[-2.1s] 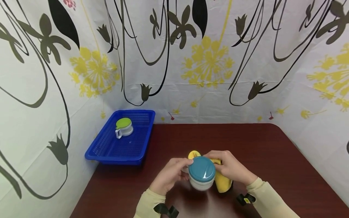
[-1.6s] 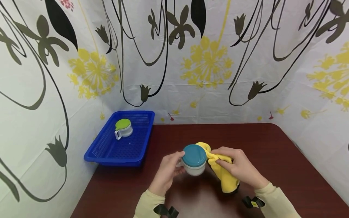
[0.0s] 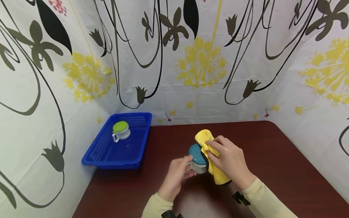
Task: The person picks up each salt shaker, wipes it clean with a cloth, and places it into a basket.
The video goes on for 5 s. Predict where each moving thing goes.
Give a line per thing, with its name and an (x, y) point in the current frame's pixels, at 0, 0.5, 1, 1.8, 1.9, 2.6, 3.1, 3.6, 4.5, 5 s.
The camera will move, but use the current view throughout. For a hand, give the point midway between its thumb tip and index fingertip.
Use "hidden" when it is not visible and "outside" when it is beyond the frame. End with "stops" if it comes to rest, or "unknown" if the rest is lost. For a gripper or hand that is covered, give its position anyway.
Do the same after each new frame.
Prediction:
yellow cloth with black trim: (213, 157) (207, 159) (206, 159) (213, 154) (213, 154) (204, 154) (207, 155) (208, 156) (193, 148) (204, 149)
right hand: (209, 150) (203, 157) (202, 156) (210, 146) (209, 147) (203, 153) (204, 152) (204, 149) (194, 154) (200, 149)

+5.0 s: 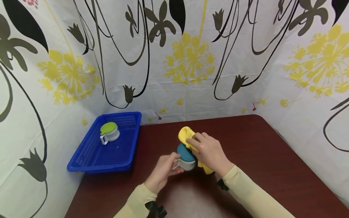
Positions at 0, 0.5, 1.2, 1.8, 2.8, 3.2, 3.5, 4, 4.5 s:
white shaker with teal lid: (187, 157) (185, 157) (178, 159) (162, 139) (129, 124) (124, 125) (124, 130) (125, 133) (125, 134)
yellow cloth with black trim: (195, 147) (194, 149) (189, 156) (205, 154) (235, 155) (239, 158) (241, 158) (245, 159) (244, 161)
left hand: (181, 160) (179, 160) (175, 155) (156, 144) (123, 125) (118, 124) (119, 129) (120, 133) (121, 136)
right hand: (191, 147) (190, 144) (187, 155) (205, 148) (234, 146) (237, 146) (239, 146) (242, 147) (239, 153)

